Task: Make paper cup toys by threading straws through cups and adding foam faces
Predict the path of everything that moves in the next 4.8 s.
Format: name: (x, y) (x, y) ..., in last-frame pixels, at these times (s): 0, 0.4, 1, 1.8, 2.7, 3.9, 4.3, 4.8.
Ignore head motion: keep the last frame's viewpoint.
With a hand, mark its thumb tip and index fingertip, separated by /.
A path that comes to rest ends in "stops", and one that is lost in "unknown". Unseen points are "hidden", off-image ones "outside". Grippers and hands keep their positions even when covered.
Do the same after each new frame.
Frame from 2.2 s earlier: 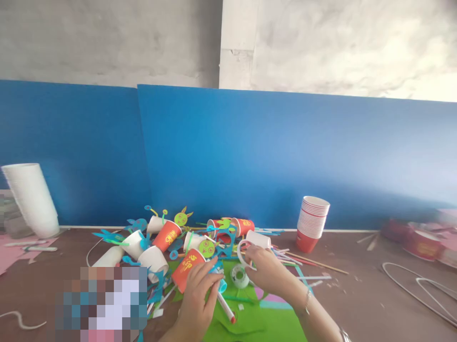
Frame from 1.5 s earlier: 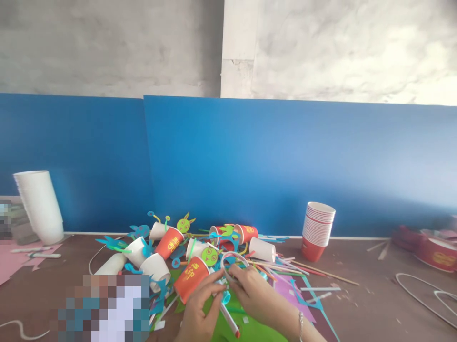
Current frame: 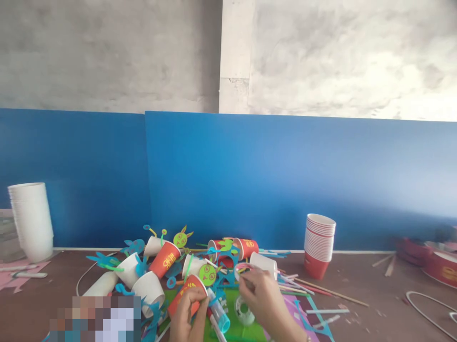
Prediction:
white double-sided tape roll: (246, 276) (264, 300) stops
small green foam circle: hidden (205, 294) (208, 296) (211, 298) (217, 301) (215, 302) (216, 305) (217, 307)
left hand: (208, 300)/(206, 304) (209, 293)/(208, 295) unknown
right hand: (243, 283)/(247, 301) (240, 293)/(234, 295) (229, 296)/(225, 296) (226, 301)/(225, 310) (223, 304)/(218, 313) (225, 287)/(221, 298) (221, 302)/(215, 312) (223, 303)/(218, 322)

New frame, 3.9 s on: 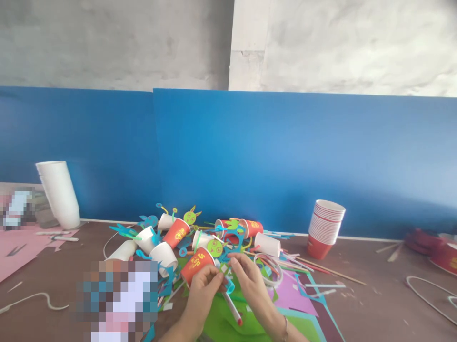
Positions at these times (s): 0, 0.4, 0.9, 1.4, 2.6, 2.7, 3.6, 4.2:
red paper cup toy with green foam face: (197, 265) (197, 265) (197, 265) (197, 265) (197, 265) (197, 265) (204, 262) (219, 268)
small green foam circle: (223, 270) (223, 272) (224, 274) (227, 275) (225, 272) (225, 274) (240, 254) (246, 251)
left hand: (227, 271)/(224, 282) (226, 274)/(224, 284) (228, 277)/(227, 286) (229, 278)/(228, 286) (225, 267)/(219, 279) (228, 271)/(220, 283) (199, 275)/(199, 248) (215, 274)/(202, 247)
right hand: (231, 259)/(228, 267) (228, 271)/(222, 278) (229, 271)/(224, 286) (233, 268)/(229, 279) (228, 275)/(229, 278) (229, 282)/(225, 269) (241, 257)/(242, 254) (246, 248)/(247, 253)

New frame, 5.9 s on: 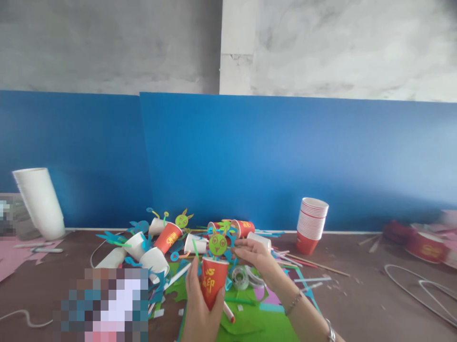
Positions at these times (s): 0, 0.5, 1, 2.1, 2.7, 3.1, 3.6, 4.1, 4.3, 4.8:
red paper cup toy with green foam face: (214, 279) (215, 279) (200, 263) (194, 266) stops
white double-sided tape roll: (256, 275) (256, 275) (256, 275) (256, 275) (255, 268) (235, 259) (231, 263) (225, 263) (226, 264) (225, 268)
left hand: (214, 283)/(196, 260) (217, 285)/(193, 259) (204, 267)/(181, 249) (217, 296)/(226, 274) (226, 280)/(225, 276) (224, 277)/(222, 275) (221, 276)/(220, 269) (222, 278)/(216, 288) (220, 280)/(216, 289) (217, 283)/(217, 292)
right hand: (234, 249)/(233, 246) (233, 250)/(234, 259) (237, 254)/(234, 257) (236, 301)/(231, 304) (266, 279)/(255, 272) (243, 267)/(239, 269) (231, 275)/(238, 286) (229, 280)/(238, 291) (230, 282)/(237, 292) (227, 283)/(239, 289)

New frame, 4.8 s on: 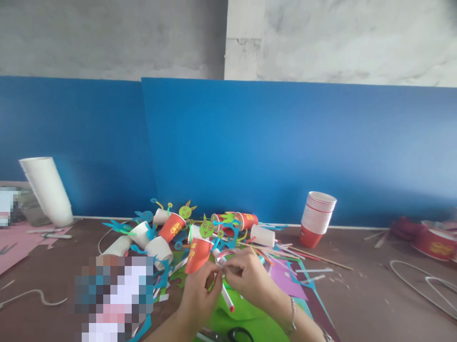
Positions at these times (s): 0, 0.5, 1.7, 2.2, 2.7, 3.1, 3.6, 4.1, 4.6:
white double-sided tape roll: (230, 259) (244, 245) (261, 258) stops
left hand: (220, 272)/(220, 281) (215, 264)/(215, 272) (215, 253)/(229, 265) (215, 255)/(227, 262) (212, 257)/(222, 254) (223, 262)/(220, 274) stops
right hand: (230, 273)/(242, 279) (238, 252)/(241, 265) (223, 283)/(218, 291) (223, 281)/(220, 286) (224, 280)/(221, 280) (223, 270)/(228, 271) (223, 265)/(229, 272) (226, 259)/(224, 264) (226, 256)/(225, 261)

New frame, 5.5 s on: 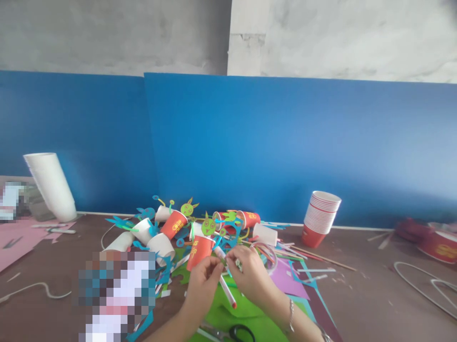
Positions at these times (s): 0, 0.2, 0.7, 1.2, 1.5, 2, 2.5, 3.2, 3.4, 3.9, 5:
red paper cup toy with green foam face: (200, 253) (200, 253) (200, 253) (200, 253) (202, 253) (207, 255) (230, 276) (235, 281) (236, 283) (238, 286) (219, 235)
small green foam circle: (224, 261) (221, 258) (222, 258) (225, 261) (230, 261) (242, 241) (241, 240) (238, 240) (237, 241) (241, 245) (191, 215)
left hand: (228, 262)/(223, 271) (226, 259)/(220, 270) (220, 255)/(219, 265) (225, 260)/(218, 270) (215, 256)/(213, 253) (209, 258)/(194, 240) (224, 285)/(220, 248) (227, 291)/(226, 255) (229, 293)/(227, 255) (230, 298)/(231, 260) (228, 234)/(216, 228)
right hand: (230, 257)/(227, 267) (238, 252)/(236, 262) (232, 258)/(228, 261) (230, 267)/(227, 262) (236, 260)/(233, 263) (244, 241)/(241, 232) (241, 239)/(243, 239) (239, 240)/(238, 240) (238, 241)/(239, 241) (239, 243)/(241, 231) (230, 268)/(238, 277)

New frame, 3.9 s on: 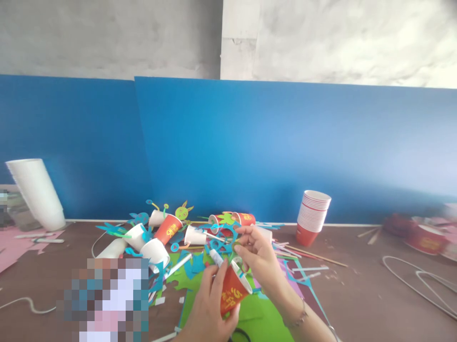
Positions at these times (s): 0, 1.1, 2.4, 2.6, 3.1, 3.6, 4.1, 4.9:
red paper cup toy with green foam face: (233, 289) (213, 239) (214, 235) (218, 238) (210, 233) (202, 227) (207, 230) (219, 240)
small green foam circle: hidden (229, 208) (230, 205) (240, 211) (231, 206) (220, 199) (228, 204) (243, 215)
small green foam circle: (235, 247) (185, 219) (195, 206) (195, 209) (185, 209) (177, 206) (185, 204) (199, 209)
black-handled scissors: (236, 336) hidden hidden hidden hidden hidden (243, 312) (235, 274)
left hand: (226, 301)/(226, 262) (223, 236)/(211, 231) (225, 236)/(214, 229) (228, 239)/(217, 231) (221, 233)/(209, 226) (212, 225)/(198, 218) (217, 231)/(204, 222) (229, 240)/(218, 227)
right hand: (233, 246)/(235, 233) (226, 271)/(233, 280) (226, 276)/(225, 285) (229, 276)/(227, 285) (236, 300)/(230, 293) unknown

